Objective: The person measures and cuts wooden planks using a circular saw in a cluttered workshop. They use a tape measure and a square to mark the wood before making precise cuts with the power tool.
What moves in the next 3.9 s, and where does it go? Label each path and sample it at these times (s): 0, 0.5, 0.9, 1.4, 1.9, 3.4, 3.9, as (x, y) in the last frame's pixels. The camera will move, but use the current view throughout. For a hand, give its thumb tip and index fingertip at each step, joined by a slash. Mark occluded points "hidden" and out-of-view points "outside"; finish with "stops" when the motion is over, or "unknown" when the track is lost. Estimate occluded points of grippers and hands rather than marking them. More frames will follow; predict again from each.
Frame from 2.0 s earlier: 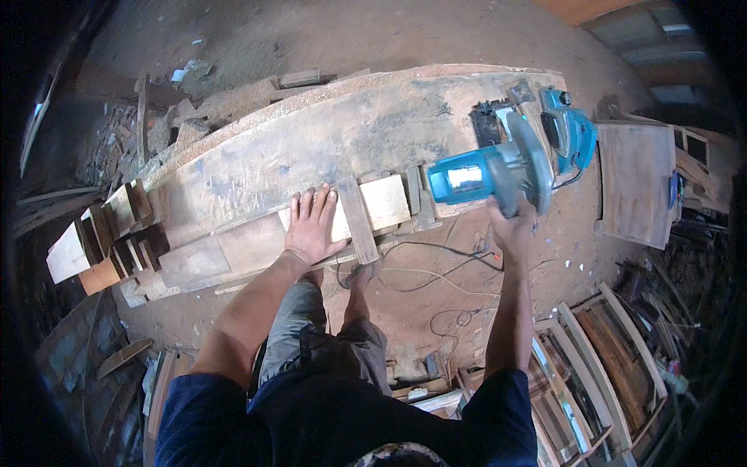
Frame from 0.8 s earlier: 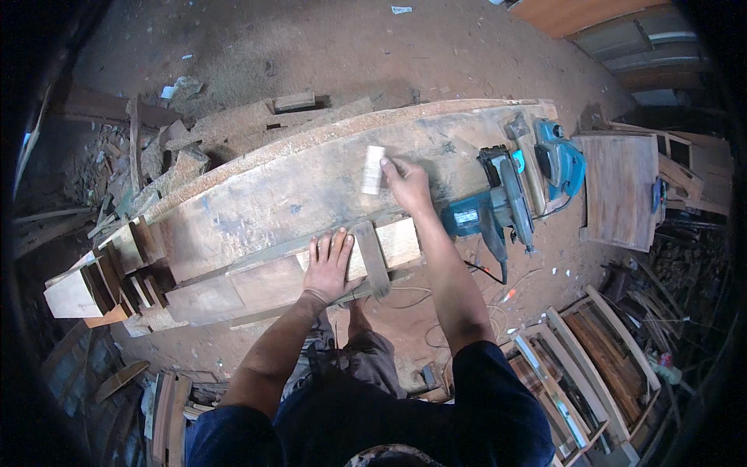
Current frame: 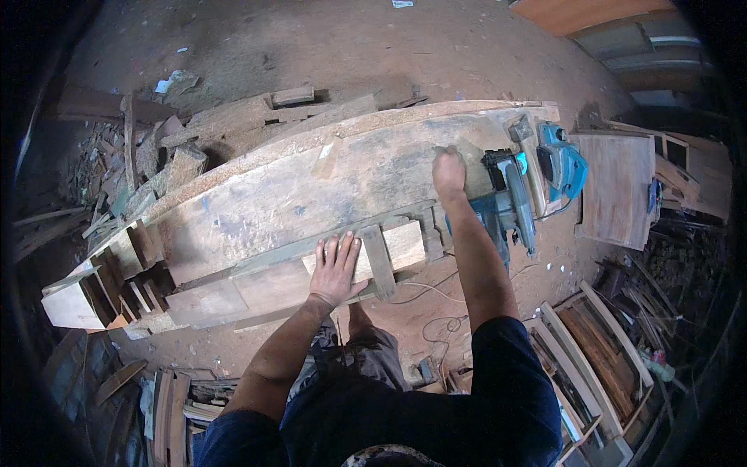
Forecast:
handful of nails: hidden (454, 184) hidden hidden hidden (403, 205) (405, 214)
right hand: (439, 159)/(437, 150) (462, 176)/(458, 172) (438, 164)/(437, 171) (446, 161)/(443, 160) (434, 151)/(437, 150) (416, 195)/(413, 183) (416, 197)/(409, 184)

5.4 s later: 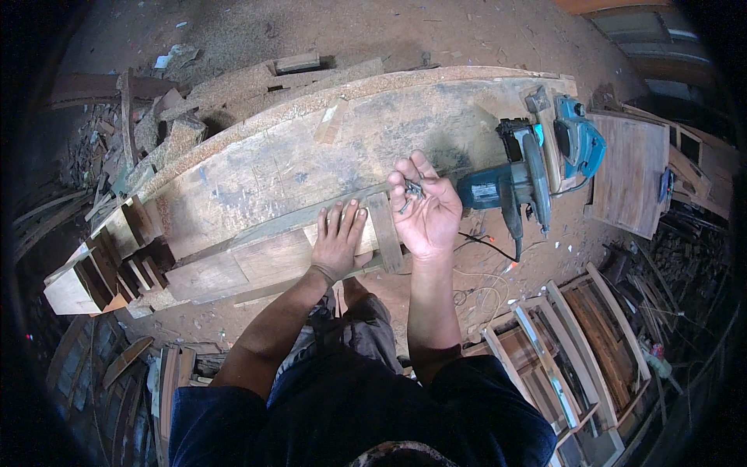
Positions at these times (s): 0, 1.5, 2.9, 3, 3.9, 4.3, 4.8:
handful of nails: (412, 190) (572, 243) (427, 382) (419, 385) (369, 433) (375, 425) (372, 434)
right hand: (434, 184)/(416, 154) (582, 232)/(577, 227) (434, 383)/(426, 377) (426, 386)/(419, 381) (378, 431)/(371, 433) (386, 422)/(378, 425) (380, 432)/(377, 432)

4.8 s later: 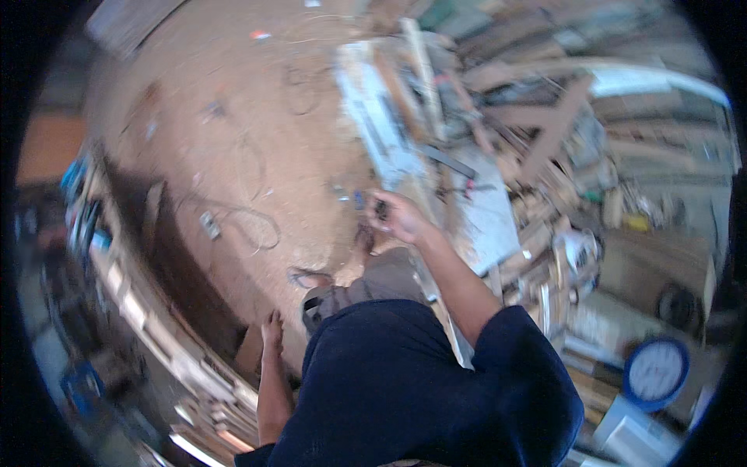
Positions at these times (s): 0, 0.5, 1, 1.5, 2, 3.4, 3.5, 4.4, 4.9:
handful of nails: (382, 210) (511, 243) hidden hidden hidden hidden hidden hidden hidden
left hand: (277, 311)/(277, 310) (253, 273)/(253, 272) (267, 299)/(264, 296) (241, 330)/(243, 328) (278, 339)/(270, 335) (267, 347)/(266, 343) (257, 348)/(256, 344) (162, 315)/(170, 315) (152, 306)/(142, 317)
right hand: (376, 193)/(370, 203) (520, 237)/(516, 235) (561, 262)/(559, 259) (597, 272)/(609, 277) (347, 233)/(351, 231) (453, 276)/(453, 276) (514, 284)/(513, 287) (228, 211)/(237, 210) (141, 250)/(145, 243)

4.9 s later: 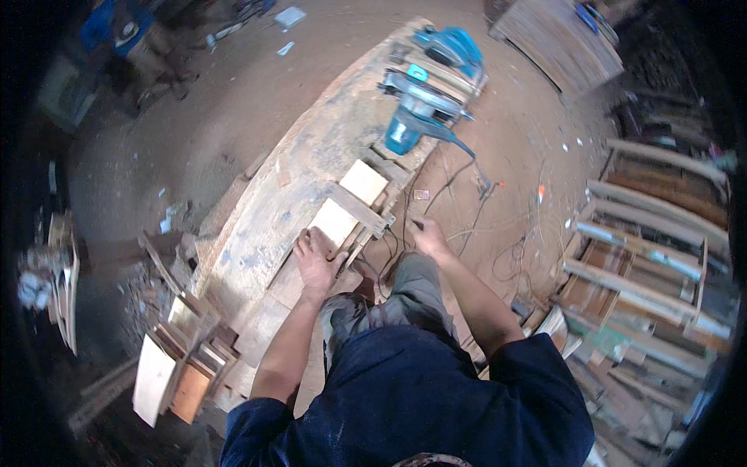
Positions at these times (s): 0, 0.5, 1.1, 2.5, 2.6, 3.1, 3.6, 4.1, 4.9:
short pale wooden plank: (343, 210) (339, 222) (326, 248) (276, 274) (281, 277) (296, 261) (281, 256) (233, 251) (227, 251)
left hand: (342, 254)/(311, 230) (343, 256)/(308, 242) (330, 277)/(305, 261) (280, 317)/(294, 301) (278, 315)/(299, 302) (294, 308)/(290, 294) (278, 332)/(268, 317) outside (200, 369)/(208, 364)
right hand: (411, 223)/(414, 220) (368, 184)/(371, 184) (295, 186)/(296, 173) (265, 217)/(265, 224) (271, 225)/(270, 227) (305, 205)/(312, 193) (314, 211)/(316, 201) (253, 220)/(259, 211) (284, 243)/(287, 235)

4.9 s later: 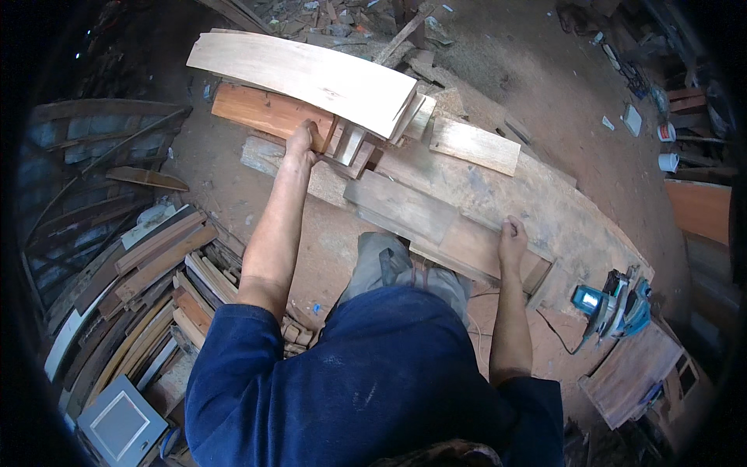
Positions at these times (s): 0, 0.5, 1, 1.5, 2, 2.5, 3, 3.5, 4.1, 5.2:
reddish knotty wooden plank: (273, 114) (279, 119) (337, 168) (341, 170) (354, 180) (478, 255) (489, 261) stops
pink and turquoise tape measure: (624, 292) (624, 292) (624, 292) (624, 292) (624, 292) (624, 292) (624, 292) (615, 277) (521, 292) (542, 299)
left hand: (304, 119)/(311, 125) (300, 137)/(308, 136) (374, 207)/(384, 203) (370, 198)/(381, 198) (324, 172)/(338, 170) (407, 220)/(401, 210) (389, 238)/(376, 221) (399, 273)/(386, 259) (517, 285)/(515, 284) (409, 215)/(405, 212)
right hand: (504, 219)/(507, 216) (473, 207)/(477, 201) (408, 209)/(403, 200) (409, 209)/(405, 202) (426, 221)/(423, 211) (538, 284)/(544, 275) (624, 311)/(622, 311) (612, 273)/(617, 282) (517, 301)/(529, 289) (539, 310)/(547, 296)

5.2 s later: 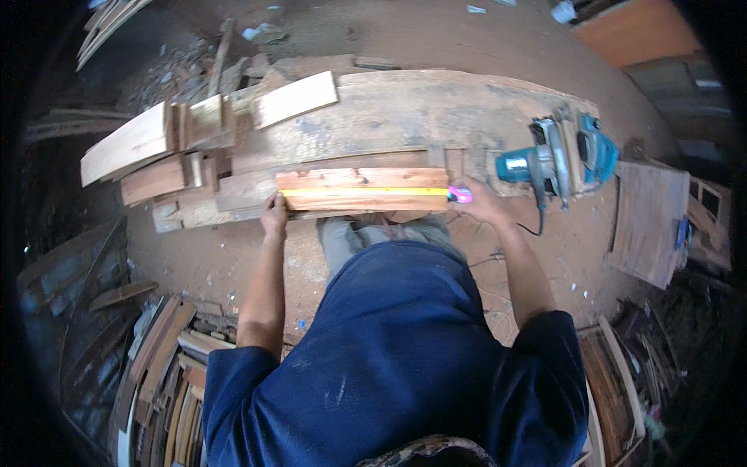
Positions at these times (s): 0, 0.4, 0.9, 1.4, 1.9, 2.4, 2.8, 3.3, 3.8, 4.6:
reddish knotty wooden plank: (363, 189) (363, 189) (363, 189) (363, 189) (363, 189) (363, 189) (363, 189) (361, 191) (351, 180) (355, 189)
pink and turquoise tape measure: (460, 195) (459, 193) (461, 193) (461, 194) (453, 198) (456, 199) (453, 187) (474, 194) (490, 198) (487, 198)
left hand: (280, 194)/(281, 194) (280, 195)/(280, 193) (281, 193)/(281, 191) (283, 192)/(282, 191) (279, 196)/(280, 196) (277, 192)/(272, 190) (331, 191)/(323, 186) (368, 204)/(353, 167) (345, 198)/(342, 187) (350, 219)/(330, 191)
right hand: (452, 207)/(456, 187) (451, 206)/(454, 186) (452, 206)/(455, 185) (452, 207)/(455, 185) (446, 208)/(442, 193) (447, 207)/(443, 192) (442, 195)/(440, 180) (460, 199)/(460, 186) (480, 198)/(479, 189) (477, 199)/(475, 188)

